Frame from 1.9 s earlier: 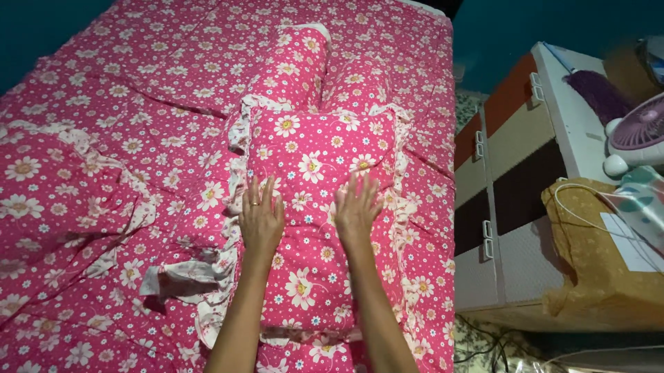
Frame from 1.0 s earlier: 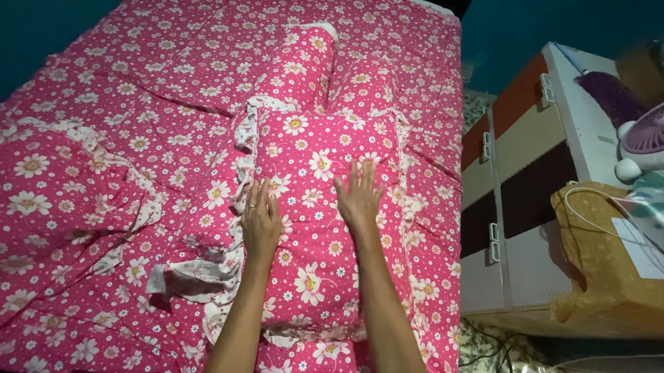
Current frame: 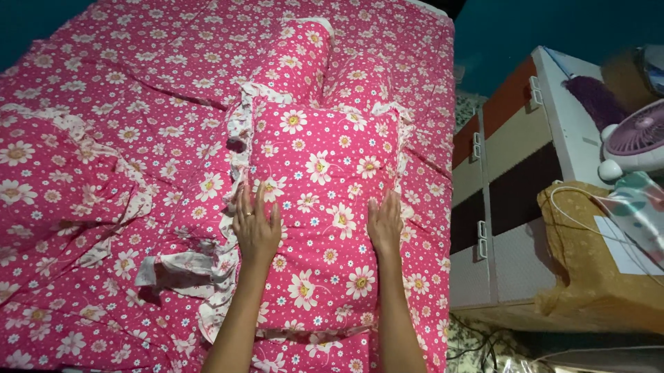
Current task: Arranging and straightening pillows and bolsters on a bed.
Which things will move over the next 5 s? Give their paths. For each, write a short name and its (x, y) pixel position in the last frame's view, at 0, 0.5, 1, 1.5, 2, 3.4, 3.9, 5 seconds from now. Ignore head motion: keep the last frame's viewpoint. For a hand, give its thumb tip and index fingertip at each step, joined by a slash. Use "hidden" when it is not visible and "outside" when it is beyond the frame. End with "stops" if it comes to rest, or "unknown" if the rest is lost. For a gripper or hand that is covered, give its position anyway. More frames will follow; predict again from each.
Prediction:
pink floral pillow with white ruffles: (319, 209) (315, 211) (312, 211) (315, 209) (318, 211) (327, 133) (327, 138) (326, 140)
left hand: (277, 205)/(261, 183) (281, 222)/(260, 197) (293, 247)/(272, 218) (293, 252)/(270, 224) (284, 250)/(252, 223) (293, 162)/(274, 139) (285, 202)/(267, 177) (363, 234)/(378, 193)
right hand: (371, 200)/(391, 188) (367, 214)/(385, 197) (327, 251)/(350, 221) (340, 240)/(362, 216) (362, 240)/(393, 219) (376, 164)/(387, 151) (377, 213)/(387, 198) (374, 234)/(398, 220)

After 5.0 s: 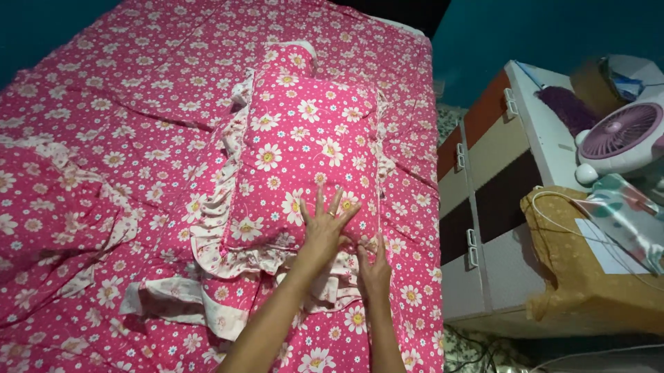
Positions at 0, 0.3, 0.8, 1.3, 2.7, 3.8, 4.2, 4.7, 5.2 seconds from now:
left hand: (349, 245)/(361, 205) (324, 214)/(354, 193) (336, 220)/(350, 202) (346, 236)/(346, 227) (312, 173)/(304, 151) (314, 177)/(307, 156) (311, 165)/(299, 142) (308, 171)/(296, 145) (306, 171)/(295, 147)
right hand: (359, 245)/(383, 230) (358, 245)/(376, 236) (358, 257)/(369, 257) (353, 247)/(365, 219) (345, 186)/(356, 171) (340, 128)/(353, 119) (347, 141)/(362, 133) (341, 148)/(352, 131) (336, 154)/(346, 136)

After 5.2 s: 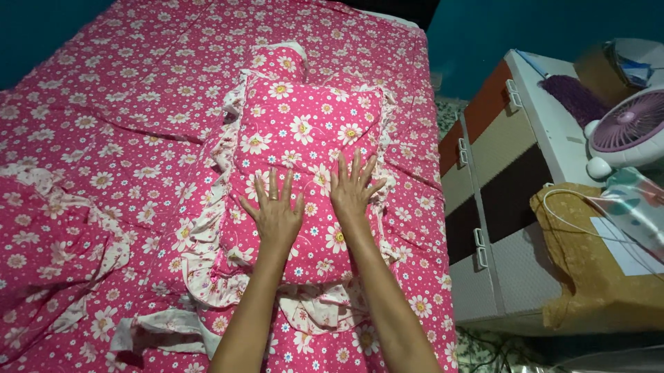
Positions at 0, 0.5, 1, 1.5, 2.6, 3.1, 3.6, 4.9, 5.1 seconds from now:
pink floral pillow with white ruffles: (301, 173) (302, 172) (304, 172) (304, 174) (313, 184) (320, 181) (316, 176) (309, 176) (310, 177)
left hand: (302, 195)/(289, 170) (301, 196)/(288, 172) (301, 197)/(290, 173) (302, 197)/(290, 173) (301, 209)/(292, 183) (277, 194)/(274, 181) (257, 196)/(247, 179) (252, 211)/(239, 193) (245, 221)/(233, 206)
right hand: (333, 173)/(343, 152) (332, 178)/(340, 157) (337, 195)/(338, 181) (376, 168)/(377, 177) (383, 196)/(380, 195) (397, 196)/(400, 197) (417, 208)/(405, 198) (378, 161)/(383, 159) (388, 163)/(385, 159)

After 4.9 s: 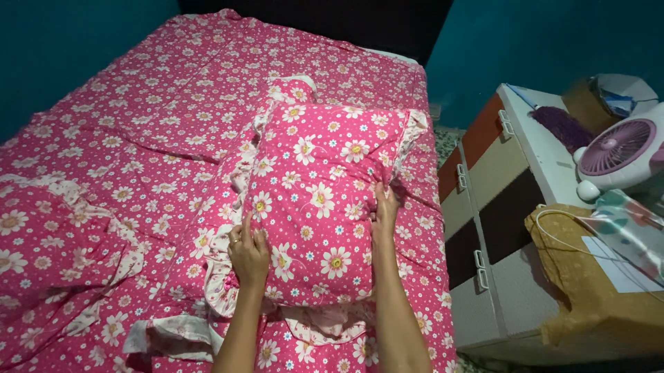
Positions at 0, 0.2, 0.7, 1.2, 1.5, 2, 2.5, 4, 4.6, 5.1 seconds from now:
pink floral pillow with white ruffles: (313, 197) (315, 198) (300, 250) (298, 250) (299, 247) (301, 248) (298, 247) (303, 249) (299, 248) (297, 246)
left hand: (258, 230)/(247, 212) (252, 239)/(240, 225) (242, 285)/(214, 270) (335, 205)/(337, 183) (327, 196)/(322, 180) (329, 199)/(321, 181) (330, 200)/(323, 181) (343, 216)/(336, 194) (290, 206)/(278, 188) (287, 210)/(275, 190)
right hand: (379, 182)/(384, 181) (390, 184)/(386, 180) (374, 207)/(373, 210) (373, 211)/(371, 208) (377, 218)/(370, 222) (384, 185)/(392, 189) (384, 191)/(389, 194) (376, 218)/(380, 224) (375, 216)/(375, 226) (348, 214)/(352, 201)

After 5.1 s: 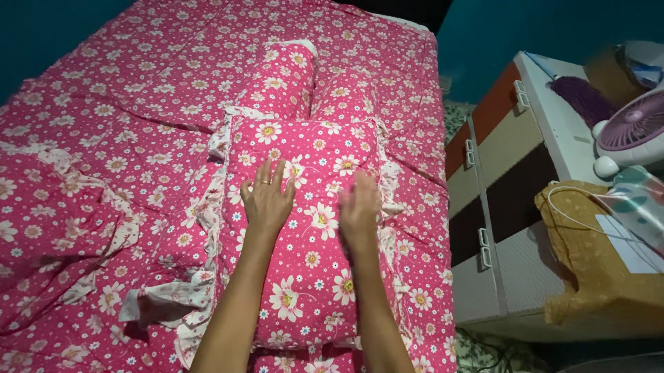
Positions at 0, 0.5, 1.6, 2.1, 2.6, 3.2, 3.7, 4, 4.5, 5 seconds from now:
pink floral pillow with white ruffles: (302, 219) (304, 219) (298, 224) (300, 225) (300, 224) (320, 217) (303, 191) (308, 187) (308, 191) (311, 193)
left hand: (292, 182)/(280, 161) (296, 183)/(283, 160) (244, 264)/(230, 238) (239, 266)/(220, 246) (241, 278)/(220, 258) (250, 257)/(223, 233) (340, 206)/(331, 176) (312, 195)/(297, 173) (317, 201)/(303, 176) (292, 181)/(282, 160)
right hand: (354, 187)/(359, 174) (333, 193)/(359, 174) (373, 236)/(379, 216) (382, 242)/(388, 229) (384, 249)/(389, 242) (413, 247)/(398, 246) (383, 183)/(386, 174) (381, 194)/(388, 189) (335, 171)/(353, 150) (339, 187)/(357, 170)

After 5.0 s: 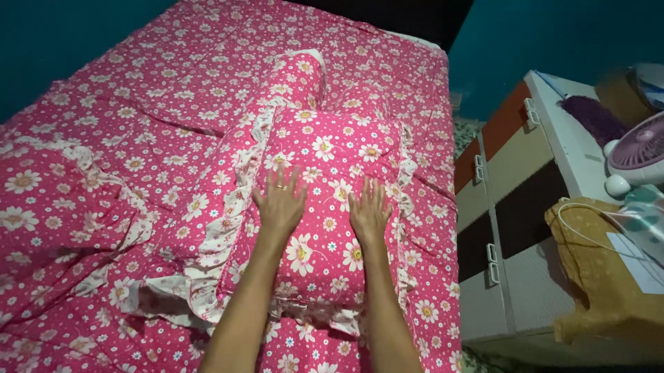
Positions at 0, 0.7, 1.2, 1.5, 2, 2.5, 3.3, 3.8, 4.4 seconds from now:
left hand: (305, 185)/(296, 163) (283, 190)/(262, 170) (280, 192)/(258, 175) (280, 194)/(259, 183) (281, 194)/(261, 181) (279, 193)/(262, 180) (280, 198)/(260, 179) (295, 210)/(278, 186) (318, 227)/(305, 202)
right hand: (350, 193)/(368, 177) (359, 204)/(380, 189) (365, 198)/(384, 184) (348, 169)/(359, 150) (349, 161)/(367, 150) (359, 163)/(380, 160) (366, 178)/(382, 166) (362, 206)/(375, 191) (346, 228)/(353, 207)

